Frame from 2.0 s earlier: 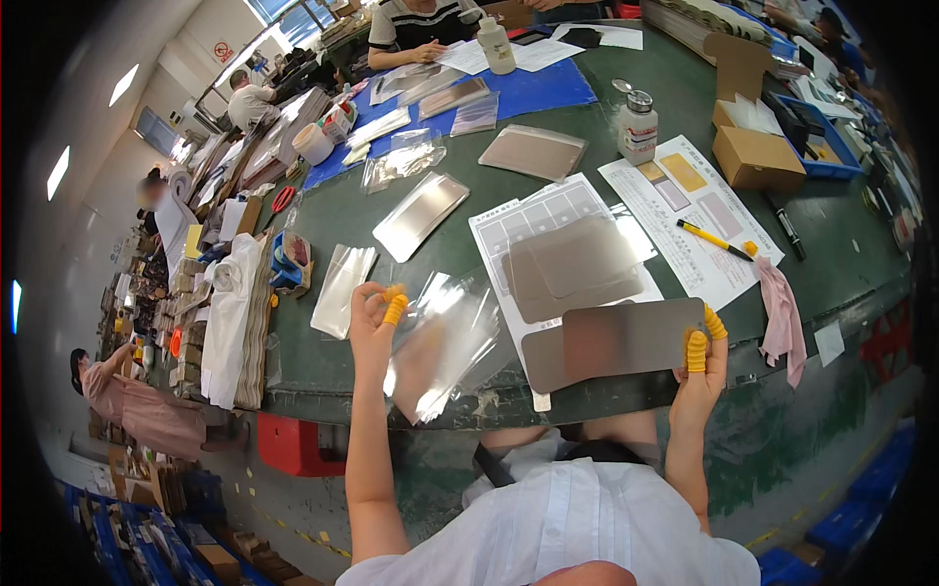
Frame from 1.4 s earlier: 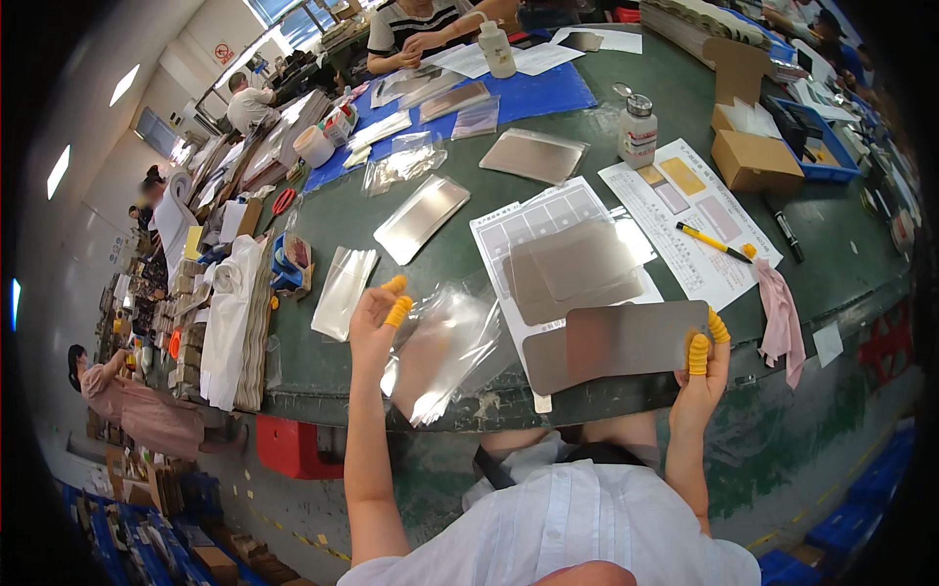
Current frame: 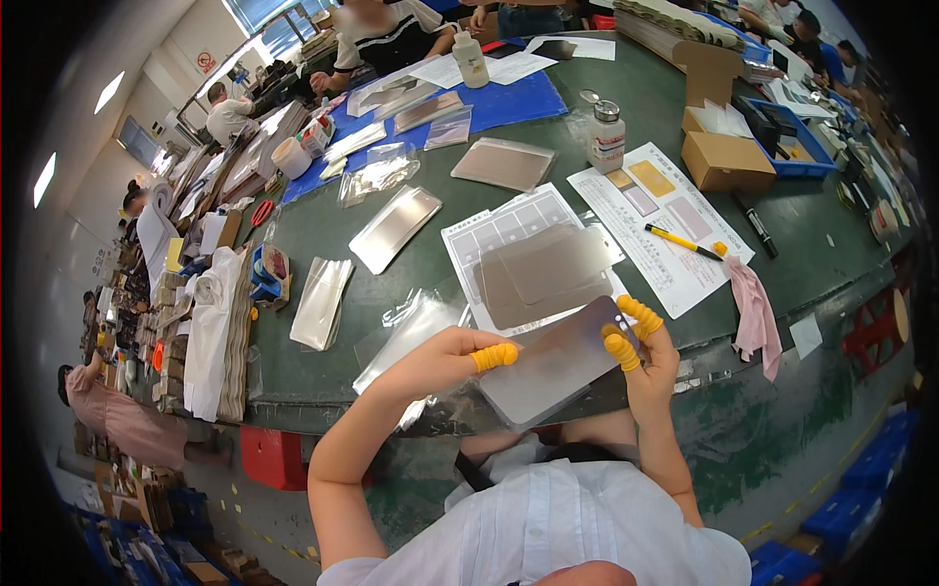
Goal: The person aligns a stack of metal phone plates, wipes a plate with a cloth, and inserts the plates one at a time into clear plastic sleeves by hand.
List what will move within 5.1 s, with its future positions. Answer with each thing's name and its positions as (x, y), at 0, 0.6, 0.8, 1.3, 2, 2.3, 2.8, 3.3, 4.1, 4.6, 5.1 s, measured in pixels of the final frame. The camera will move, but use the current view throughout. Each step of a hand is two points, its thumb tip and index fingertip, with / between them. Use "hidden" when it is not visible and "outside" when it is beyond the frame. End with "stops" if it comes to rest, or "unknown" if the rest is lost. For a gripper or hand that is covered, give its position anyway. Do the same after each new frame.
metal phone plate: (552, 362) (537, 329) (547, 292) stops
metal phone plate: (521, 367) (521, 367) (521, 367) (560, 351) (573, 340) (587, 336) (613, 311) (622, 325) (571, 355) (539, 378) (549, 355)
clear plastic sleeve: (538, 375) (533, 332) (544, 294) stops
clear plastic sleeve: hidden hidden hidden (432, 354) (411, 333) (416, 336) (401, 336) (449, 382) (502, 411) (525, 393) (544, 358)
left hand: (508, 360)/(519, 353) (549, 283)/(567, 283) (543, 259)/(557, 243) (424, 306)/(432, 278) (365, 332)/(367, 311) (364, 327)/(367, 309) (356, 325)/(347, 318) (446, 383)/(443, 356) (484, 387)/(502, 370) (517, 363)/(537, 353) (539, 320)/(554, 324)
right hand: (606, 343)/(621, 305) (599, 346)/(618, 305) (605, 344)/(637, 310) (615, 346)/(629, 320) (649, 332)/(650, 303) (657, 327)/(655, 302) (676, 326)/(679, 301) (685, 342)/(696, 313) (647, 346)/(653, 310) (584, 379)/(596, 328) (621, 352)/(627, 331)

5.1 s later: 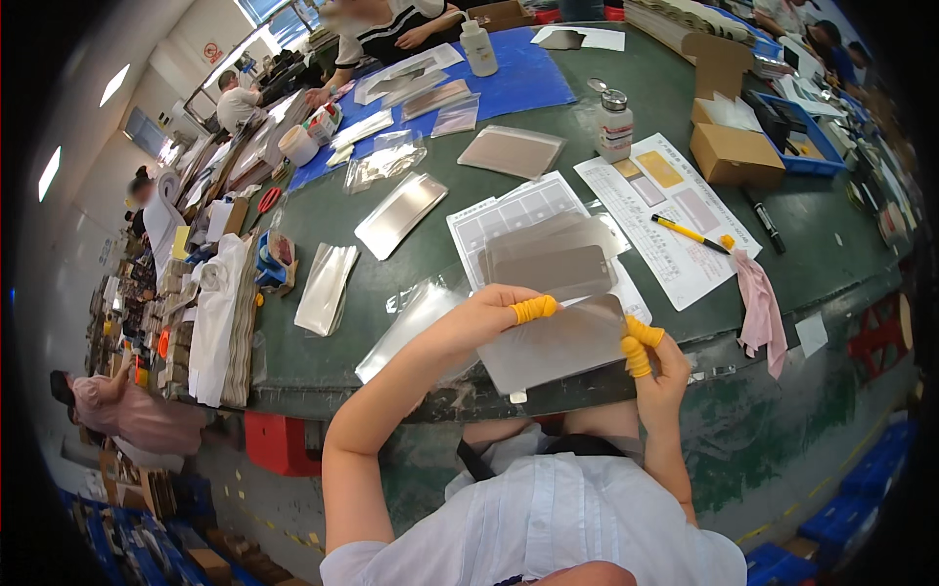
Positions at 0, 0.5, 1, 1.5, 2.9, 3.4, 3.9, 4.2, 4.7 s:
metal phone plate: (555, 343) (550, 282) (557, 274) stops
metal phone plate: (545, 346) (545, 346) (575, 334) (592, 324) (620, 346) (632, 338) (590, 359) (555, 364) (553, 354)
clear plastic sleeve: (549, 346) (550, 282) (557, 274) stops
clear plastic sleeve: hidden hidden (429, 341) (419, 338) (507, 393) (513, 398) (515, 414) (531, 387) (547, 359)
left hand: (545, 306)/(560, 312) (515, 242)/(521, 224) (390, 329)/(381, 306) (364, 316)/(359, 307) (503, 399)/(504, 381) (501, 402)/(512, 380) (508, 398)/(524, 384) (520, 388)/(537, 373) (530, 327)/(550, 324)
right hand: (626, 342)/(633, 321) (607, 337)/(636, 313) (625, 330)/(636, 305) (655, 324)/(656, 302) (677, 347)/(693, 317) (688, 342)/(703, 313) (649, 348)/(658, 318) (609, 356)/(612, 330) (617, 356)/(624, 325)

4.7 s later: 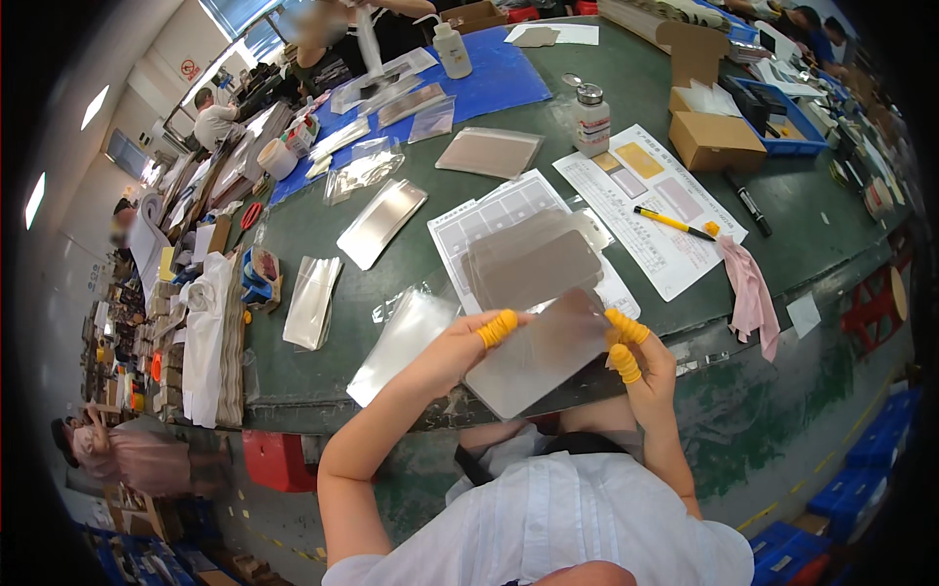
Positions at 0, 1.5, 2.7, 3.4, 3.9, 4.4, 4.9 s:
metal phone plate: (540, 353) (531, 271) (531, 271) (531, 271) (531, 271) (531, 271) hidden
metal phone plate: hidden (583, 318) (597, 307) (632, 338) (558, 354) (585, 328) (529, 306)
clear plastic sleeve: (536, 357) (531, 271) (531, 271) (531, 271) (531, 271) (531, 271) hidden
clear plastic sleeve: hidden (422, 349) (367, 328) (474, 385) (508, 397) (559, 344) (525, 308)
left hand: (514, 327)/(535, 323) (380, 357)/(373, 337) (316, 330)/(302, 317) (466, 391)/(472, 364) (494, 368)/(519, 348) (527, 330)/(546, 319) (519, 264)/(536, 260)
right hand: (606, 349)/(610, 318) (643, 312)/(641, 290) (667, 314)/(665, 292) (699, 336)/(715, 308) (614, 338)/(625, 299) (631, 334)/(653, 295) (598, 337)/(614, 297)

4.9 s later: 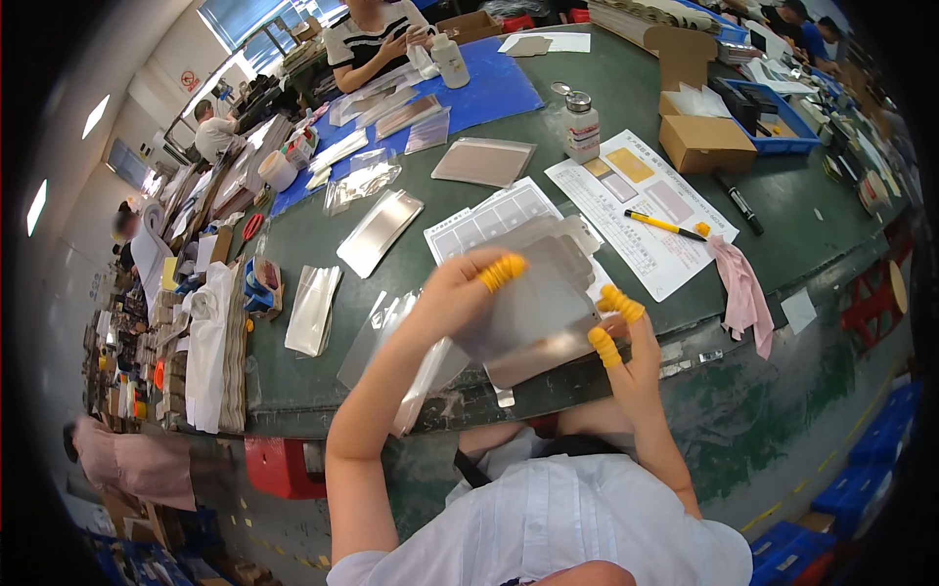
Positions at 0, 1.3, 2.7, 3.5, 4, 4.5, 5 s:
metal phone plate: (521, 311) (513, 256) stops
metal phone plate: (546, 357) (573, 324) (455, 285) (422, 316) (395, 341) (410, 326) (398, 348)
clear plastic sleeve: (518, 314) (513, 256) stops
clear plastic sleeve: hidden (406, 337) (386, 342) (390, 369) (365, 373) (381, 366) (384, 366)
left hand: (510, 270)/(527, 266) (352, 320)/(357, 301) (401, 343)/(405, 323) (407, 343)/(421, 322) (401, 327)/(416, 312) (412, 331)/(430, 322) (411, 324)/(430, 314)
right hand: (590, 340)/(605, 300) (649, 314)/(649, 290) (570, 279)/(588, 237) (516, 293)/(520, 253) (462, 334)/(462, 280) (481, 314)/(485, 270) (478, 322)/(478, 299)

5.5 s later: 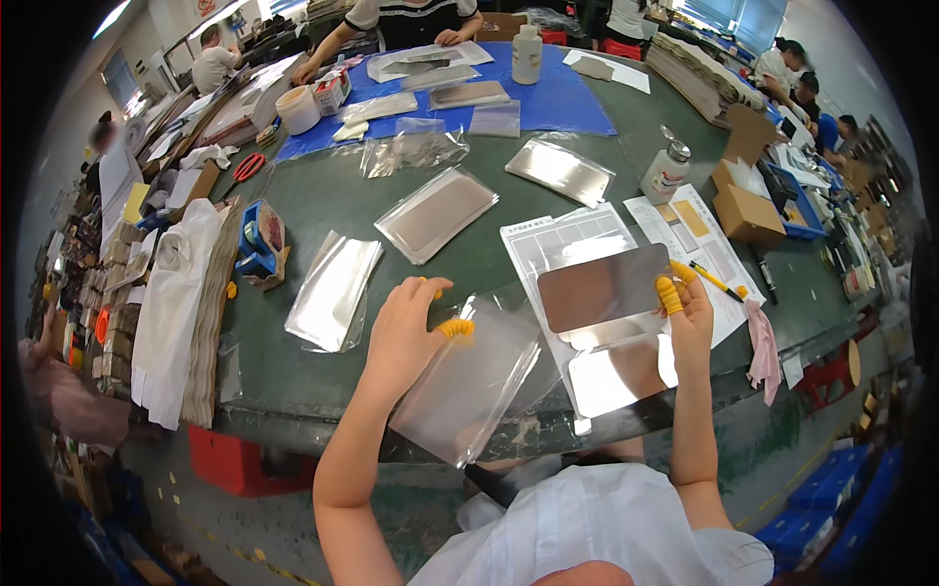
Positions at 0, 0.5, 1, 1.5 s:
metal phone plate: (619, 374) (619, 374) (646, 360) (637, 311)
left hand: (440, 324)/(448, 288) (451, 323)/(453, 308) (456, 315)/(461, 308) (490, 336)/(490, 324)
right hand: (661, 286)/(664, 264) (667, 322)/(685, 298) (682, 360)/(693, 347) (692, 315)/(695, 297)

